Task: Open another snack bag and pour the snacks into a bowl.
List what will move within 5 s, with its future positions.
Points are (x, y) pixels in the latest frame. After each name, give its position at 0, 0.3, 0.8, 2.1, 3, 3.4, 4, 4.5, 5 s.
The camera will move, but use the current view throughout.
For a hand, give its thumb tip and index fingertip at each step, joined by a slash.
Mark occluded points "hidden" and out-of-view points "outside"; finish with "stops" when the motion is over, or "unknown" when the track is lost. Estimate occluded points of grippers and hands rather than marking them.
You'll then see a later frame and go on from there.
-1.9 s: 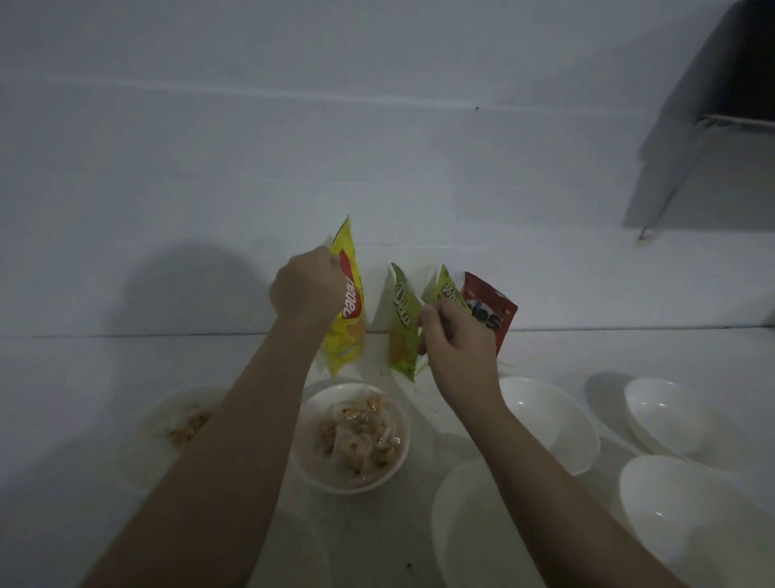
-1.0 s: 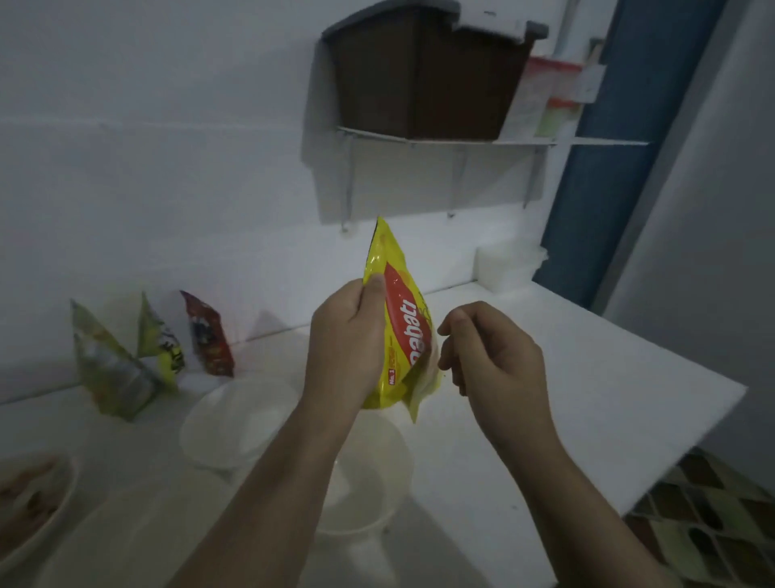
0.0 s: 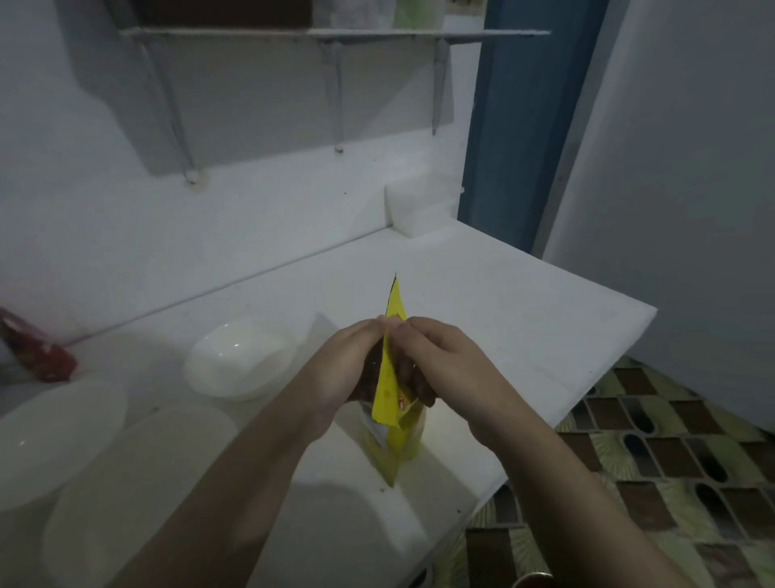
yellow Nabati snack bag: (392, 394) (397, 389) (396, 393) (387, 392) (384, 389) (379, 398) (379, 328) (401, 342) (366, 298)
left hand: (389, 317)/(415, 345) (385, 319)/(411, 348) (391, 338)/(387, 362) (391, 339)/(387, 368) (388, 345)/(376, 368) (398, 328)/(385, 367) (333, 298)/(315, 332) (398, 366)/(423, 372) (304, 298)/(327, 296)
right hand: (390, 316)/(402, 363) (387, 334)/(400, 357) (401, 342)/(409, 371) (395, 355)/(407, 374) (397, 353)/(410, 382) (389, 352)/(386, 387) (425, 295)/(435, 327) (444, 298)/(444, 330) (443, 285)/(445, 336)

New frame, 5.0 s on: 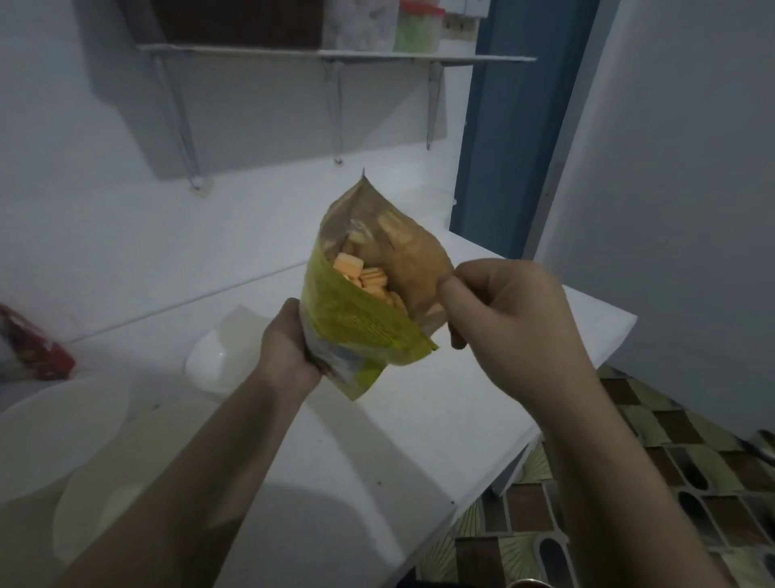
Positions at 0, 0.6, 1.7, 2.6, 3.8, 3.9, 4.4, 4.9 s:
yellow Nabati snack bag: (369, 295) outside outside outside outside outside (121, 319) (141, 312)
left hand: (308, 297)/(330, 296) outside outside outside outside outside outside/(23, 325) outside/(22, 316)
right hand: (443, 279)/(444, 325) (37, 286)/(70, 330) outside outside outside (54, 264)/(38, 275) (213, 251)/(203, 258) (227, 264)/(220, 269)

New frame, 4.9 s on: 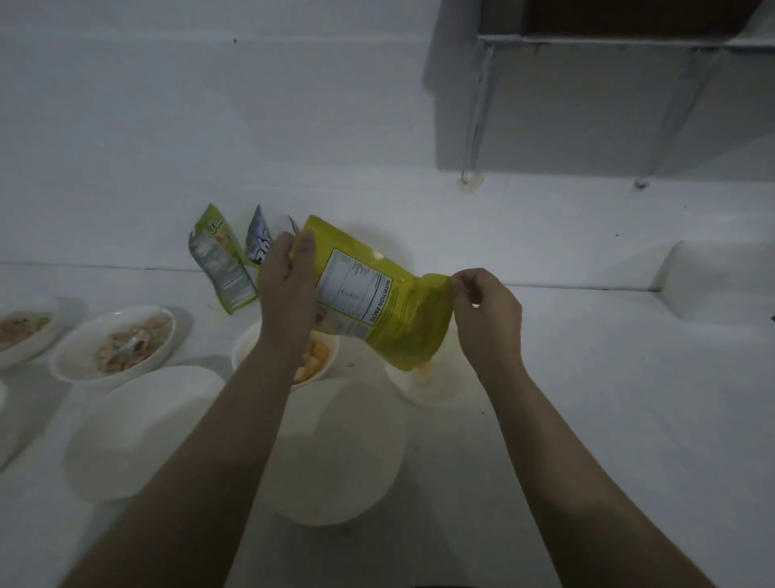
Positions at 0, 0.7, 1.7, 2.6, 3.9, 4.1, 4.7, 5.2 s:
yellow Nabati snack bag: (375, 298) (388, 287) (390, 273) (441, 278) (466, 291) (470, 277) (467, 281) (461, 287)
left hand: (306, 230)/(304, 269) (329, 215)/(317, 254) (316, 229)/(314, 246) (426, 292)/(395, 262) (435, 266)/(432, 253) (434, 289)/(434, 268) (425, 309)/(422, 288) (417, 222)/(434, 214)
right hand: (463, 280)/(455, 282) (473, 280)/(464, 282) (490, 269)/(478, 270) (503, 336)/(489, 326) (522, 232)/(511, 240) (533, 222)/(525, 238) (540, 208)/(522, 236) (472, 286)/(482, 278)

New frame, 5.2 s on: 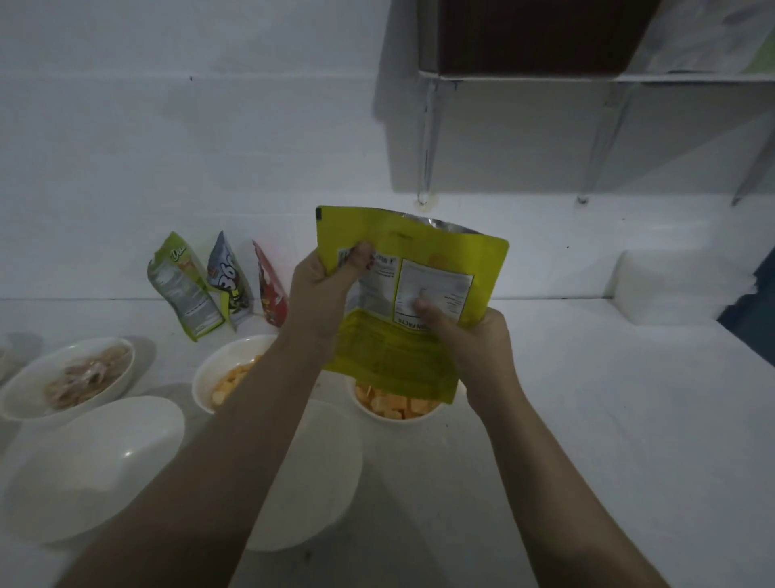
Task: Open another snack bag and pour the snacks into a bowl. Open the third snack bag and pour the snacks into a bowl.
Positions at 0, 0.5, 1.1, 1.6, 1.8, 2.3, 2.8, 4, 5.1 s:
yellow Nabati snack bag: (406, 303) (351, 271) (325, 285) (456, 402) outside hidden outside outside hidden
left hand: (361, 243)/(375, 235) (296, 237)/(303, 234) (265, 278)/(285, 269) (338, 385)/(338, 349) (412, 485)/(407, 461) outside outside outside outside
right hand: (415, 301)/(424, 294) (414, 323)/(413, 323) (398, 330)/(382, 333) (537, 517)/(509, 486) outside unknown

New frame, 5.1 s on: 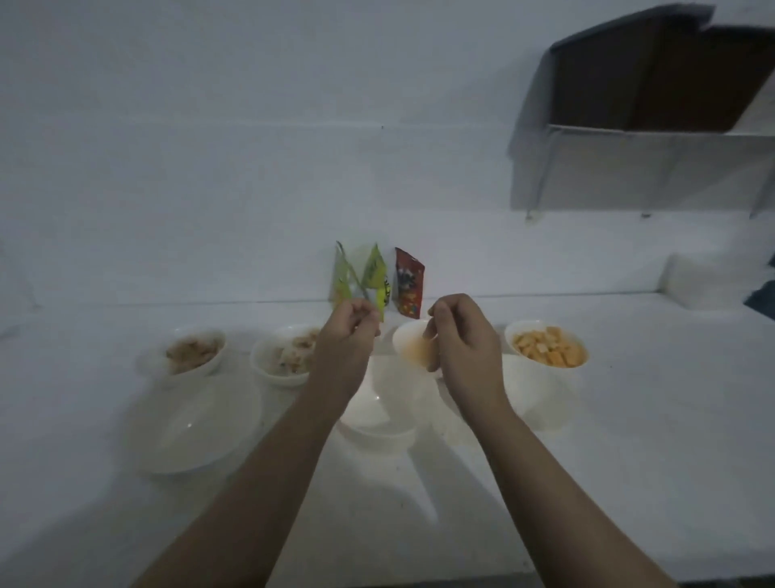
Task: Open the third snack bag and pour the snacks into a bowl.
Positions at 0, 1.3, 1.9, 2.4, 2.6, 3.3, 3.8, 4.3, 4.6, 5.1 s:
green Deka Mini Bites snack bag: (346, 279) (340, 263) (206, 301) outside outside (35, 427) (27, 424) (16, 423) (7, 424) outside
left hand: (375, 313)/(381, 316) (322, 224)/(322, 246) (156, 274)/(178, 297) outside outside (35, 363)/(39, 392) (37, 367)/(5, 390) (26, 375)/outside (19, 378)/(1, 397) (7, 385)/outside
right hand: (443, 309)/(433, 322) (371, 247)/(366, 262) (249, 281)/(241, 298) (59, 339)/(47, 358) (28, 330)/(11, 348) (43, 372)/(41, 396) (28, 374)/(41, 402) (5, 380)/(2, 407) (6, 383)/outside outside

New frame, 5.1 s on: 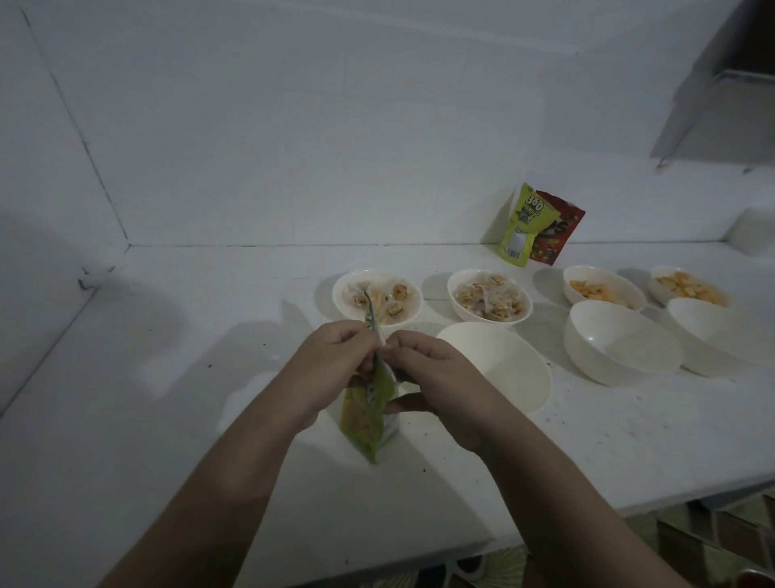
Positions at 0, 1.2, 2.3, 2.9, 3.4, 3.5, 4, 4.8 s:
green Deka Mini Bites snack bag: (369, 386) (382, 371) (390, 319) (416, 309) (436, 296) (437, 299) (459, 312) (458, 319)
left hand: (374, 339)/(373, 362) (387, 321)/(382, 342) (328, 316)/(346, 324) (347, 300)/(367, 302) (360, 263)/(383, 273) (358, 259)/(380, 268) (373, 258)/(391, 292) (392, 266)/(404, 307)
right hand: (380, 348)/(379, 370) (395, 350)/(409, 366) (433, 298)/(432, 330) (480, 299)/(471, 322) (500, 281)/(495, 308) (500, 285)/(490, 303) (527, 287)/(518, 286) (517, 308)/(505, 305)

